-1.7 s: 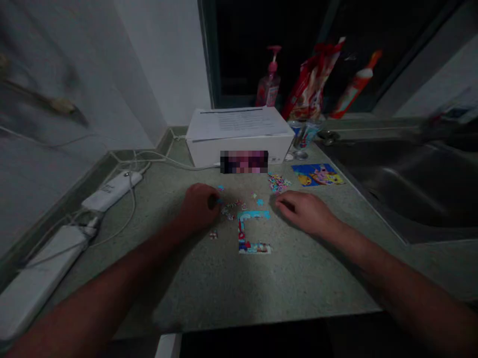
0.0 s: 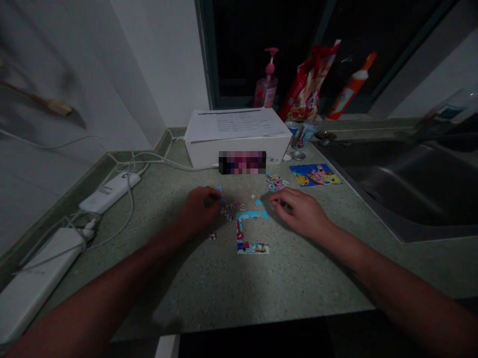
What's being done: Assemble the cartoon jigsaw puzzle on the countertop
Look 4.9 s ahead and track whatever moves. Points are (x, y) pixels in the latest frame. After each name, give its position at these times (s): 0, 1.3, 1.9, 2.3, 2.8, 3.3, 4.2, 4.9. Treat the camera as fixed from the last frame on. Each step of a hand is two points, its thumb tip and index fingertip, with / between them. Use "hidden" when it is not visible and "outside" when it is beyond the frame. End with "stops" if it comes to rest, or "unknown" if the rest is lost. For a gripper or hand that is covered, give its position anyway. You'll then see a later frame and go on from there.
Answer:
light blue jigsaw piece: (222, 201) (252, 219) (271, 211) (270, 213) (270, 212) (272, 207) (268, 198) (233, 191)
left hand: (216, 201)/(219, 200) (234, 212)/(236, 213) (213, 194)/(215, 193) stops
right hand: (276, 203)/(269, 203) (257, 224)/(253, 218) (274, 215)/(273, 211) (275, 217)/(273, 213) (275, 217)/(272, 212) (275, 211)/(273, 207) (270, 201)/(269, 198) (243, 190)/(242, 187)

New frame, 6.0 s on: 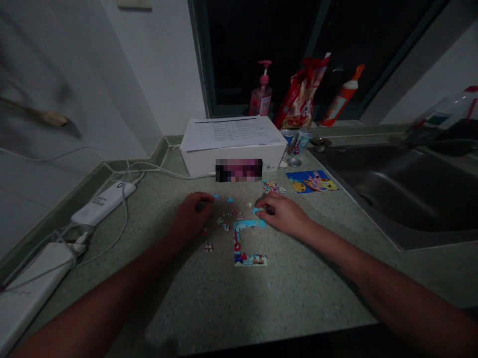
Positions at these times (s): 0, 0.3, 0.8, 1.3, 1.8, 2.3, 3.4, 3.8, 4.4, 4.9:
light blue jigsaw piece: (256, 210) (257, 209) (268, 217) (268, 221) stops
right hand: (259, 212)/(256, 209) (261, 213)/(258, 209) (270, 216)/(271, 216) (269, 221)/(269, 221) (269, 220)/(268, 221) (269, 219)/(268, 220) (273, 225)/(270, 222) (272, 222)/(270, 221) (275, 207)/(270, 210) (273, 211)/(271, 216)

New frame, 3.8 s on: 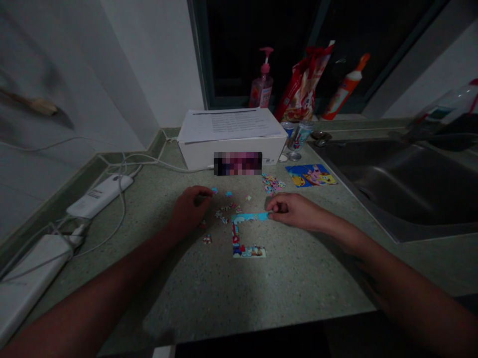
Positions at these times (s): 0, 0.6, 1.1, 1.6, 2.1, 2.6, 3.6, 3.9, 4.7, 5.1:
light blue jigsaw piece: hidden hidden (207, 195) (207, 195) (206, 196) (205, 198) (239, 226) (240, 226) (273, 213) (273, 214)
left hand: (207, 198)/(211, 196) (204, 200)/(210, 194) (201, 197)/(206, 193) (200, 198)/(206, 193) (205, 200)/(208, 194) (204, 200)/(205, 198) (233, 219)/(230, 218) (231, 215)/(231, 215) (202, 191)/(202, 189) (202, 191)/(203, 189)
right hand: (270, 216)/(268, 214) (273, 201)/(269, 204) (272, 204)/(270, 210) (272, 204)/(269, 209) (272, 204)/(269, 209) (271, 202)/(268, 207) (244, 229)/(238, 221) (247, 227)/(241, 221) (280, 216)/(276, 214) (280, 218)/(274, 214)

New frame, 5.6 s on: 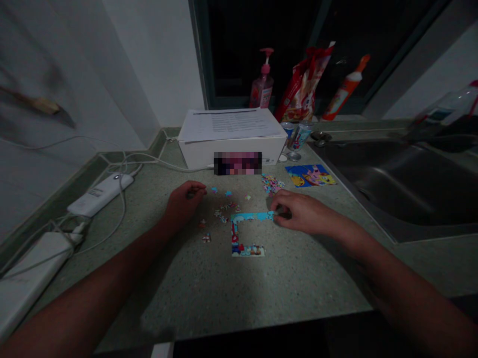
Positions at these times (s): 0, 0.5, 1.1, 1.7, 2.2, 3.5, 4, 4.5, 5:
left hand: (203, 191)/(204, 189) (204, 191)/(204, 189) (204, 191)/(204, 190) (204, 191)/(204, 190) (203, 193)/(207, 190) (204, 199)/(211, 192) (196, 200)/(206, 195) (208, 212)/(212, 210) (215, 215)/(220, 211)
right hand: (278, 217)/(273, 214) (277, 218)/(273, 214) (277, 218)/(272, 213) (275, 214)/(272, 218) (275, 203)/(272, 206) (273, 203)/(268, 206) stops

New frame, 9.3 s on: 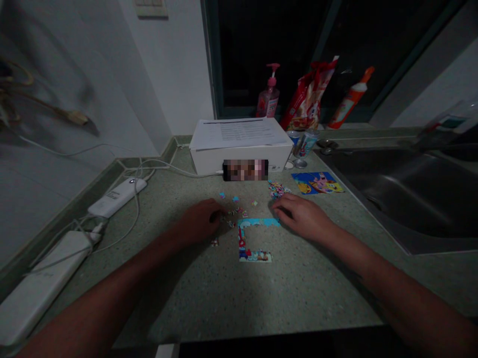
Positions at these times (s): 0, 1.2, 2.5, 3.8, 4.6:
light blue jigsaw piece: (235, 198) (235, 198) hidden (261, 220) (282, 220)
left hand: (218, 216)/(226, 216) (225, 210)/(230, 200) (230, 200)/(231, 200) (239, 211)/(241, 206) (215, 191)/(215, 188)
right hand: (277, 209)/(273, 213) (276, 210)/(271, 214) (275, 208)/(269, 208) (267, 223)/(262, 218) (287, 223)/(284, 220)

